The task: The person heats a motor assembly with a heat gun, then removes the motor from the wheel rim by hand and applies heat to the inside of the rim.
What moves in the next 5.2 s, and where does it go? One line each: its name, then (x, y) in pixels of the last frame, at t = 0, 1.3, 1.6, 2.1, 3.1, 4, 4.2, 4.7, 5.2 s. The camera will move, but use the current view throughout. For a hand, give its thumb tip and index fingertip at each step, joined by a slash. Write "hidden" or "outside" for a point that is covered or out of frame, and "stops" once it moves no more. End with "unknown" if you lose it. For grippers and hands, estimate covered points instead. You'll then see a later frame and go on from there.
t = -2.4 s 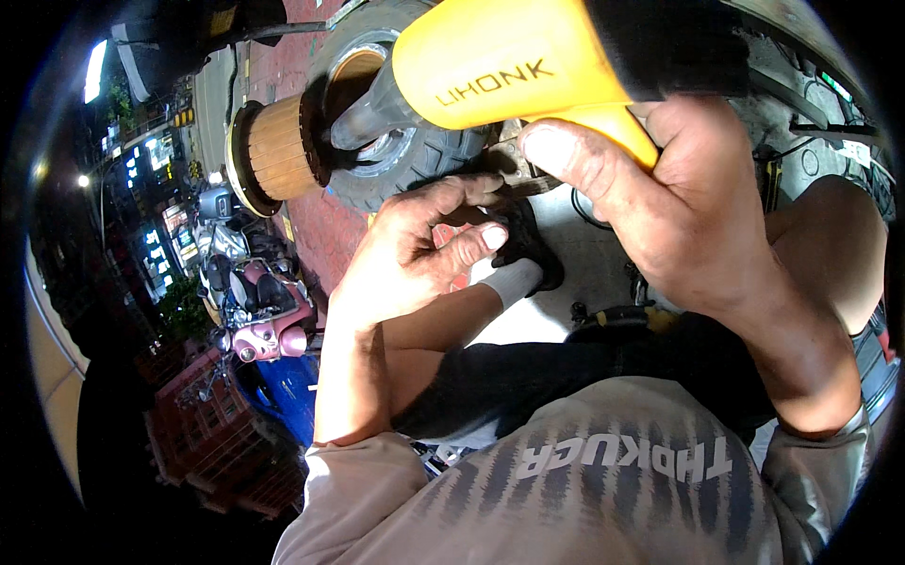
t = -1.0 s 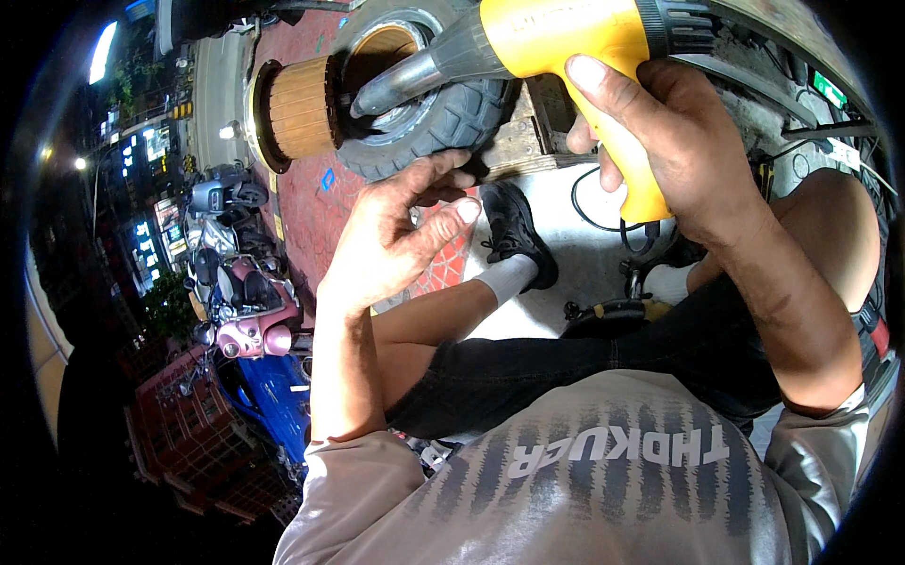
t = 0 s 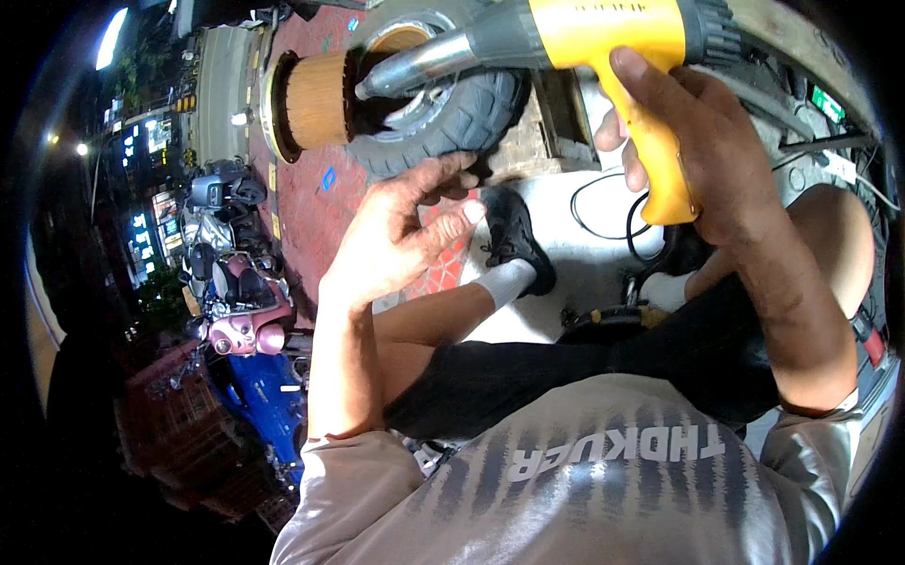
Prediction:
yellow and black heat gun: (601, 40) (623, 35) (629, 109) (588, 173) (496, 213) (458, 104) (433, 181) (464, 56) (404, 164)
rusty motor stator with axle and cover: (311, 103) (317, 107) (322, 101) (325, 99) (361, 63) (358, 76) stops
left hand: (478, 214)/(470, 166) (286, 174)/(299, 169) (302, 168)/(299, 156) (278, 141)/(265, 131) (268, 62)/(305, 61) (289, 81)/(305, 89) (282, 85)/(298, 88) (279, 81)/(296, 87) (268, 77)/(297, 81)
right hand: (620, 64)/(607, 100) (642, 68)/(623, 121) (606, 194)/(590, 142) (603, 221)/(586, 204) (535, 297)/(509, 264) (520, 241)/(478, 155) (490, 297)/(464, 243) (528, 223)/(499, 139) (472, 273)/(437, 228)

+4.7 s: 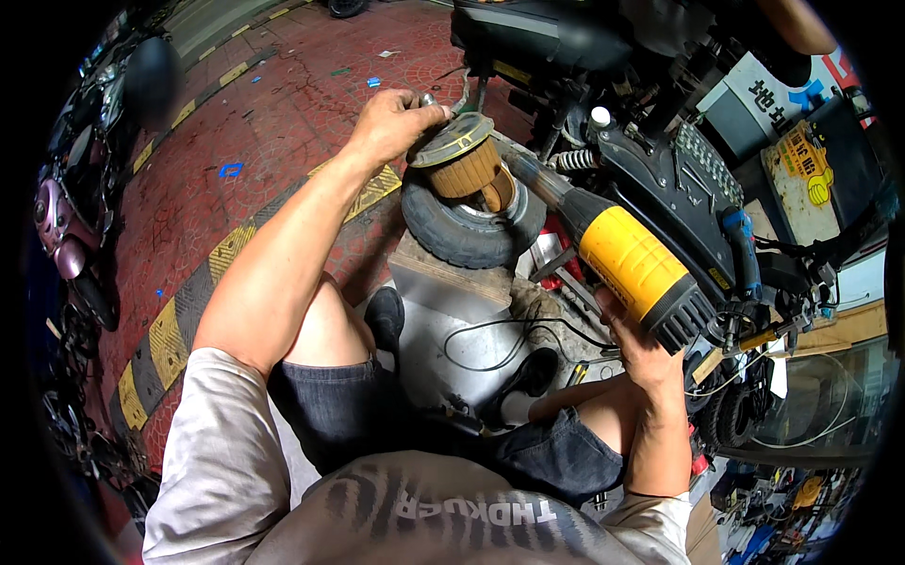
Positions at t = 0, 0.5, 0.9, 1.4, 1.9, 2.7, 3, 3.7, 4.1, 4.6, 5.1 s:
yellow and black heat gun: (624, 254) (593, 263) (593, 262) (570, 271) (621, 240) (516, 293) (482, 301) (523, 288) (466, 315) (506, 297) (579, 272)
left hand: (444, 110)/(434, 121) (443, 98)/(433, 116) (443, 96)/(433, 115) (443, 94)/(437, 116) (444, 94)/(438, 118) (452, 92)/(449, 116) (453, 92)/(450, 113) (449, 86)/(454, 106) stops
right hand: (597, 304)/(606, 276) (571, 312)/(580, 288) (568, 311)/(580, 283) (558, 326)/(569, 291) (589, 291)/(599, 269) (509, 340)/(542, 299) (492, 344)/(517, 312) (522, 335)/(548, 298) (481, 355)/(505, 321) (511, 343)/(537, 307) (560, 321)/(586, 290)

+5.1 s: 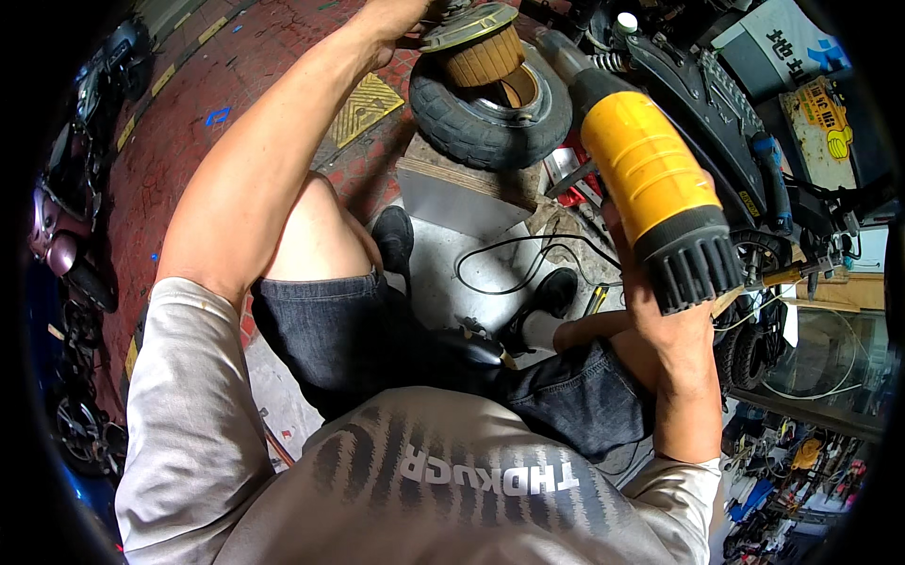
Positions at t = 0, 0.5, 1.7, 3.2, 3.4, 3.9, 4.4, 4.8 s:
yellow and black heat gun: (639, 155) (658, 173) (664, 154) (838, 243) (869, 412) (658, 464) (816, 405) (767, 337)
rusty motor stator with axle and cover: (475, 45) (475, 45) (471, 46) (461, 50) (439, 42) (428, 24) (447, 44) (460, 49)
left hand: outside/(462, 4) outside/(456, 10) outside/(456, 15) outside/(463, 18) outside/(454, 5) outside outside/(450, 12) outside/(461, 19)
right hand: (618, 213)/(647, 177) (615, 236)/(624, 203) (652, 188)/(638, 170) (831, 251)/(806, 220) (859, 401)/(866, 376) (637, 456)/(648, 457) (786, 400)/(795, 380) (763, 353)/(748, 321)

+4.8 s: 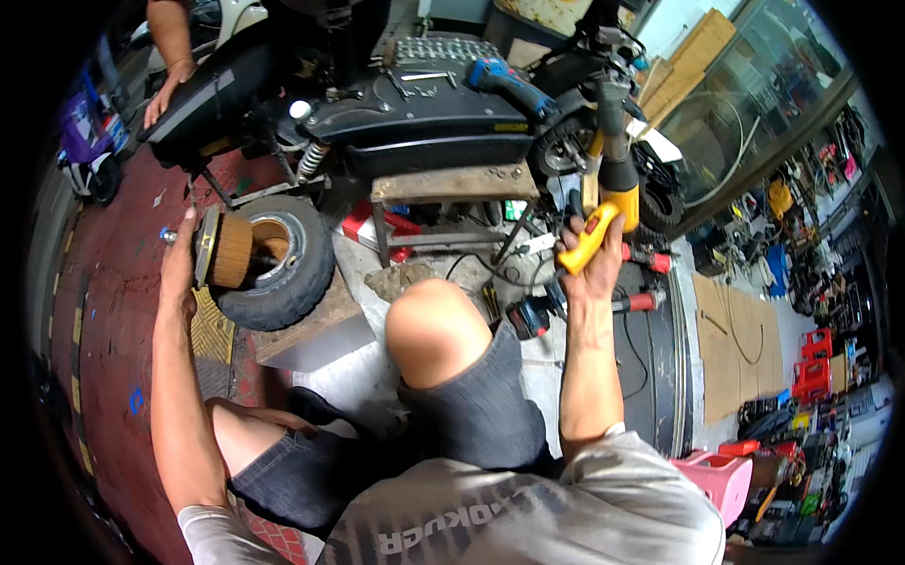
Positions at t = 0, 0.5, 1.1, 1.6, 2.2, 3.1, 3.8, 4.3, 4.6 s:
yellow and black heat gun: (617, 205) (520, 253) (476, 304) (468, 300) (500, 300) hidden hidden hidden hidden
rusty motor stator with axle and cover: (223, 249) (222, 250) (207, 257) (204, 260) (209, 256) (229, 248) (229, 240) (197, 218) (205, 218)
left hand: (191, 212)/(209, 223) (189, 207)/(207, 223) (178, 216)/(188, 218) (170, 221)/(183, 221) (176, 216)/(189, 220) (193, 210)/(209, 227) (188, 199)/(206, 218) (178, 202)/(204, 175) (185, 212)/(215, 179)
right hand: (627, 219)/(589, 212) (500, 272)/(502, 281) (456, 323)/(458, 323) (441, 296)/(448, 303) (468, 296)/(467, 303) (313, 210)/(321, 190) (266, 257)/(267, 250) (232, 176)/(233, 176) (214, 170)/(214, 167)

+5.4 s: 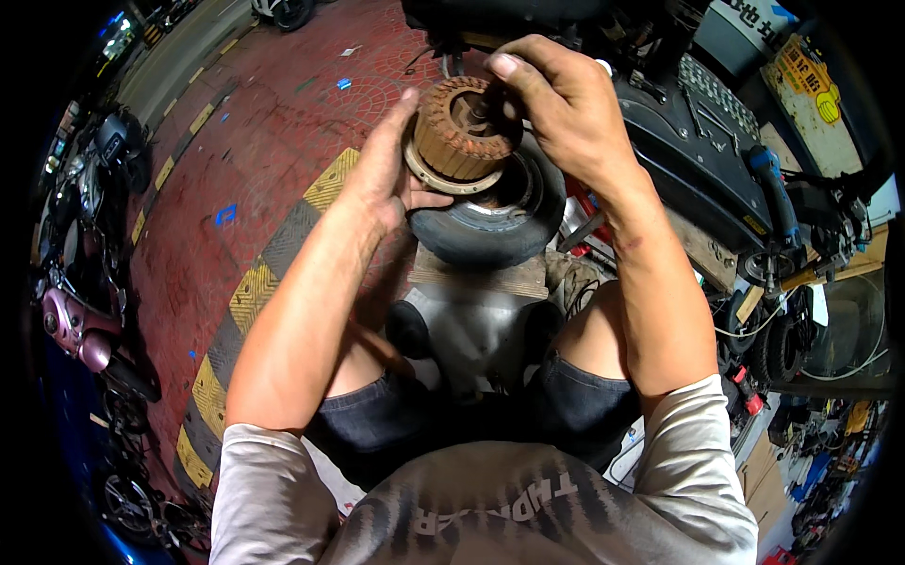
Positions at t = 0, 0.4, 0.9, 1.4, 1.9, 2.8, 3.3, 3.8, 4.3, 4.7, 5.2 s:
rusty motor stator with axle and cover: (462, 133) (473, 134) (464, 131) (368, 120) (348, 144) (338, 144) (363, 136) (404, 147) (421, 157) (420, 161) (430, 169)
scooter wheel with black tire: (491, 205) (491, 205) (491, 205) (491, 205) (491, 205) (476, 200) (484, 190) (554, 161) (561, 166) stops
left hand: (417, 89)/(451, 117) (432, 90)/(466, 120) (428, 91)/(452, 113) (295, 98)/(373, 94) (290, 116)/(339, 116) (286, 119)/(334, 124) (307, 114)/(350, 116) (338, 119)/(388, 118) (376, 128)/(413, 134) (374, 127)/(415, 135) (387, 133)/(427, 145)
right hand: (498, 64)/(495, 68) (525, 70)/(516, 73) (483, 46)/(478, 45) (543, 100)/(554, 113) (565, 140)/(581, 145) (523, 159)/(546, 175) (526, 151)/(550, 146) (610, 163)/(629, 108) (630, 180)/(644, 121) (642, 191)/(653, 133) (649, 200)/(662, 139)

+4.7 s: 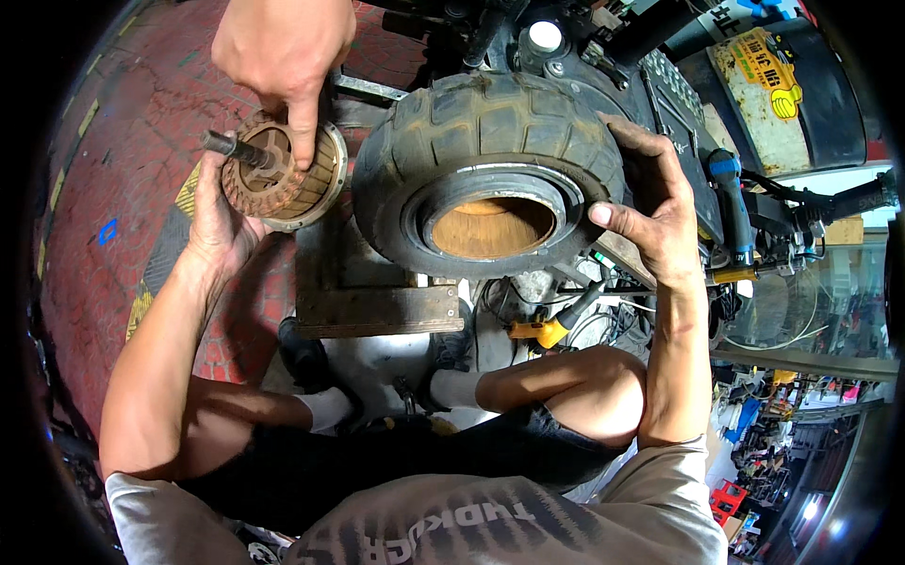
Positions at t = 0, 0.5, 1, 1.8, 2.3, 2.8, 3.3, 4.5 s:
rusty motor stator with axle and cover: (281, 168) (294, 180) (310, 188) (310, 184) (299, 185) (295, 186) (299, 187) (310, 160)
scooter wheel with black tire: (491, 181) (484, 185) (485, 191) (505, 212) (507, 208) (502, 206) (504, 200) (515, 255)
left hand: (218, 133)/(276, 131) (231, 141)/(291, 143) (268, 163)/(302, 159) (276, 183)/(282, 164) (254, 181)/(272, 173) (247, 178)/(276, 174) (250, 181)/(267, 172) (312, 154)/(301, 152)
right hand: (591, 217)/(613, 134) (601, 230)/(624, 144) (602, 223)/(621, 134) (599, 211)/(609, 137) (603, 207)/(620, 151) (605, 204)/(622, 149) (601, 207)/(617, 146) (590, 308)/(646, 223)

